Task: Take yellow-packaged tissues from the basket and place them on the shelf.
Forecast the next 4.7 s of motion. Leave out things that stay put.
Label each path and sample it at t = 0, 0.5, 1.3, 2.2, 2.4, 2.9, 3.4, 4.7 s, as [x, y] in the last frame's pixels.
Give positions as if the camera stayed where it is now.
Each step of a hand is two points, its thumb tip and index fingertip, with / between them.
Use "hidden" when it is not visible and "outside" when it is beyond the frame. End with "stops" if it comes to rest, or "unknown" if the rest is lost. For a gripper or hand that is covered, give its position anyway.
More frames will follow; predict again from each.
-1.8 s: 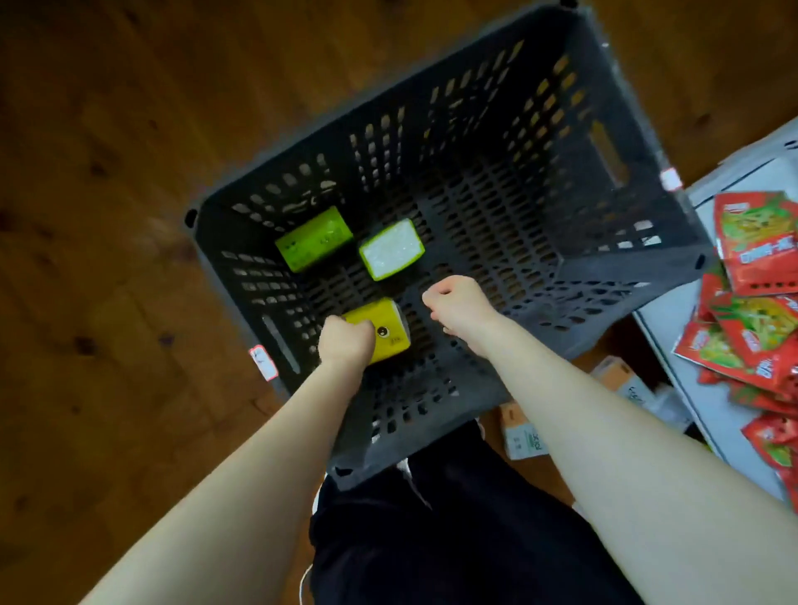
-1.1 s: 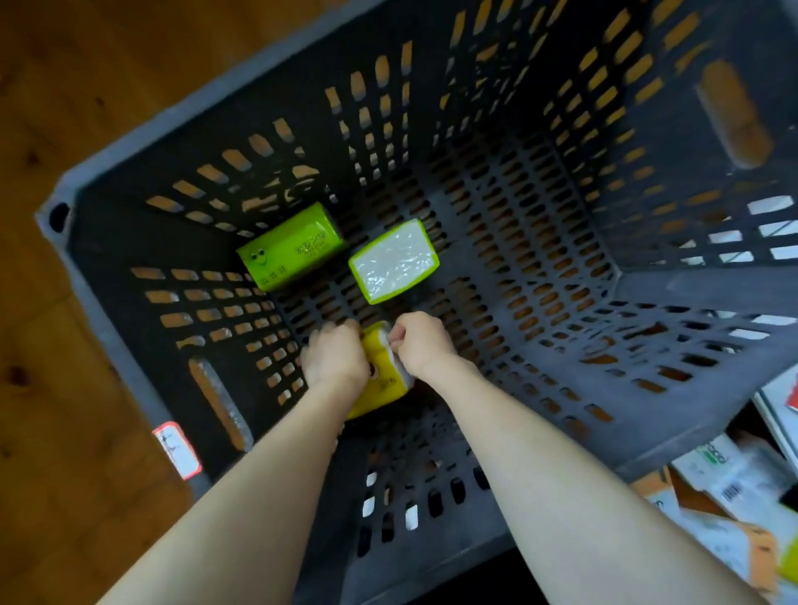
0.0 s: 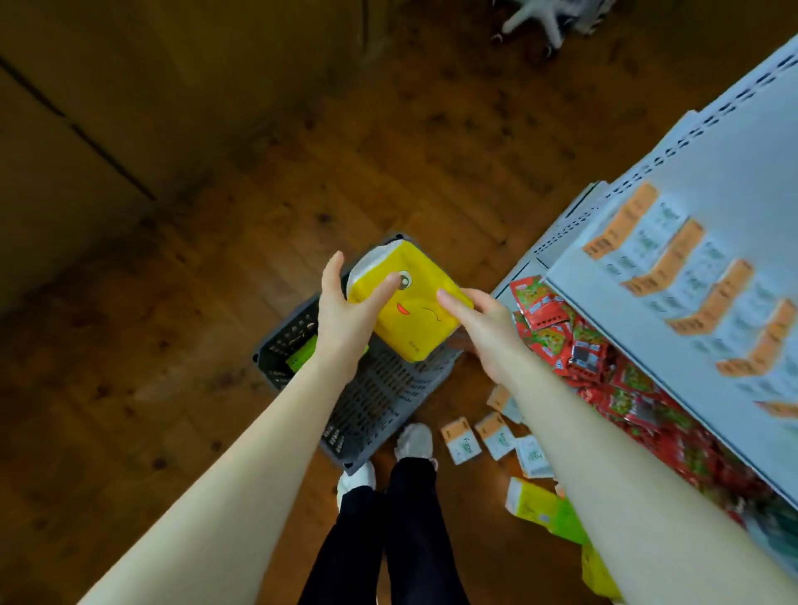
yellow tissue pack with winking face: [408, 302] outside hidden outside outside outside outside hidden
left hand: [397, 272]/[344, 252] [703, 25]/[663, 10] unknown
right hand: [433, 289]/[435, 291] outside unknown

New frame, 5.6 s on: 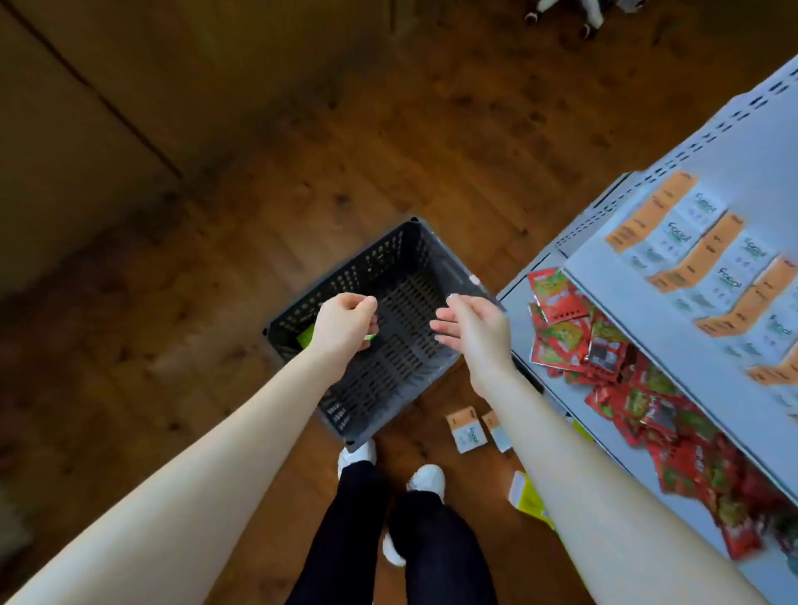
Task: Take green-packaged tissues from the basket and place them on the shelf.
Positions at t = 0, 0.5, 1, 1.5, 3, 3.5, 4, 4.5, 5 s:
green tissue pack with smiley face: hidden [357, 330] [361, 338] [355, 330] hidden hidden outside outside outside
left hand: [369, 295]/[378, 303] [347, 341]/[345, 348] [345, 329]/[350, 336] [349, 323]/[344, 333] unknown
right hand: [452, 297]/[444, 299] [384, 334]/[384, 333] [355, 319]/[362, 323] [373, 304]/[369, 309] unknown

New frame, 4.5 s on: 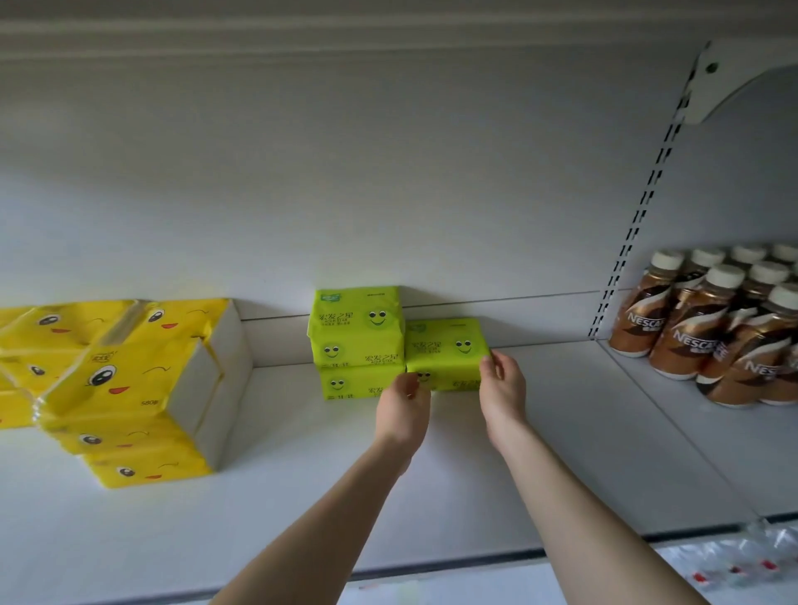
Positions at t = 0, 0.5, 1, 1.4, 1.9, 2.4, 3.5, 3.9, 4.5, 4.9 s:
green tissue pack with smiley face: [445, 353] [447, 369] stops
green tissue pack with smiley face: outside outside outside outside outside outside outside outside outside [178, 525]
left hand: [424, 382]/[423, 374] [403, 409]/[416, 406] [108, 586]/[121, 563] outside outside outside outside outside outside [125, 526]/[92, 568]
right hand: [487, 356]/[487, 351] [488, 371]/[488, 370] [156, 538]/[130, 554] outside outside outside outside outside outside [250, 494]/[268, 468]

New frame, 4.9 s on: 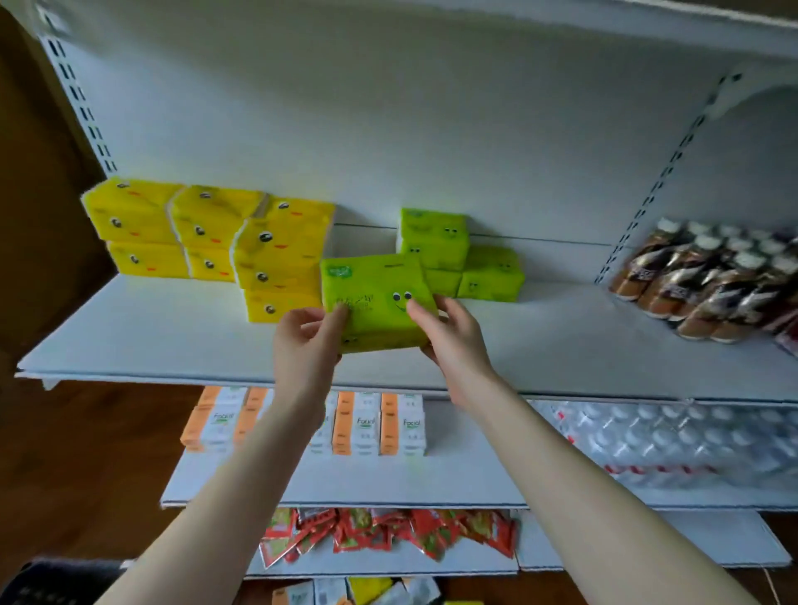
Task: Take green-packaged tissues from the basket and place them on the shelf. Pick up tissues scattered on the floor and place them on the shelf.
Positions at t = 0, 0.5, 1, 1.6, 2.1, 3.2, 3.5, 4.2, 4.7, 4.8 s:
green tissue pack with smiley face: [378, 302] [520, 247] [508, 246] [500, 244] stops
green tissue pack with smiley face: outside outside outside outside outside outside outside outside outside [436, 604]
left hand: [341, 302]/[330, 317] [491, 258]/[479, 241] [477, 278]/[471, 267] [472, 278]/[467, 270] [463, 327]/[476, 331] outside outside outside [419, 589]/[409, 586] [428, 568]/[415, 567]
right hand: [405, 302]/[410, 294] [531, 259]/[540, 252] [515, 262]/[524, 254] [512, 277]/[516, 272] [509, 321]/[509, 321] outside outside outside outside outside

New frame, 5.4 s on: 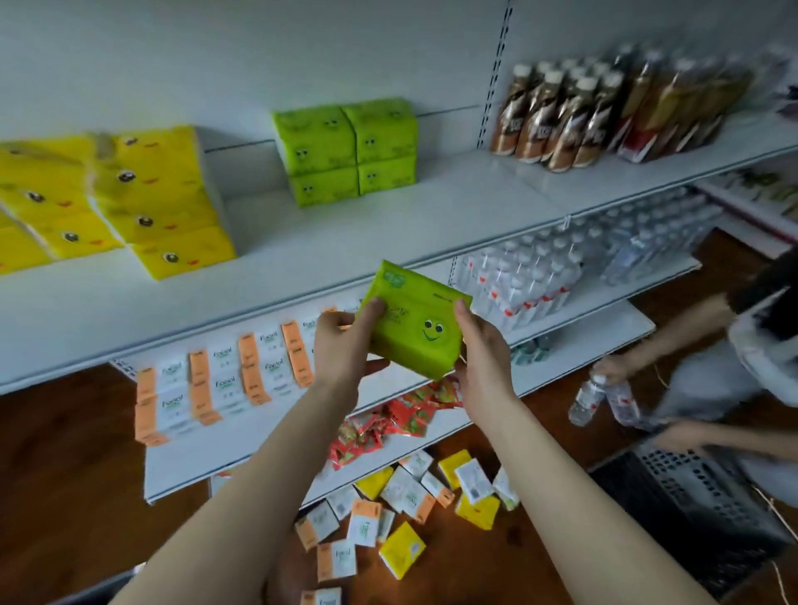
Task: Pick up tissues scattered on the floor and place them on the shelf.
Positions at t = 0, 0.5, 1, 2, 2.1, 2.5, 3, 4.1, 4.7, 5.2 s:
green tissue pack with smiley face: [414, 319] [438, 196] [462, 171] [445, 152] stops
green tissue pack with smiley face: [515, 495] [515, 495] [515, 495] [515, 495] [515, 495] [515, 495] [515, 495] [510, 479] [521, 469] [516, 420]
left hand: [377, 298]/[362, 315] [420, 190]/[399, 206] [452, 181]/[443, 184] [443, 165]/[448, 167] [447, 169]/[455, 166] [504, 264]/[517, 271] [524, 443]/[529, 448] [507, 488]/[501, 479] [514, 475]/[492, 474] [510, 427]/[493, 433]
right hand: [448, 297]/[437, 322] [468, 187]/[462, 195] [485, 155]/[482, 164] [468, 149]/[466, 158] [478, 155]/[473, 164] [522, 257]/[519, 256] [557, 465]/[552, 465] [510, 488]/[509, 492] [531, 482]/[532, 479] [526, 430]/[529, 432]

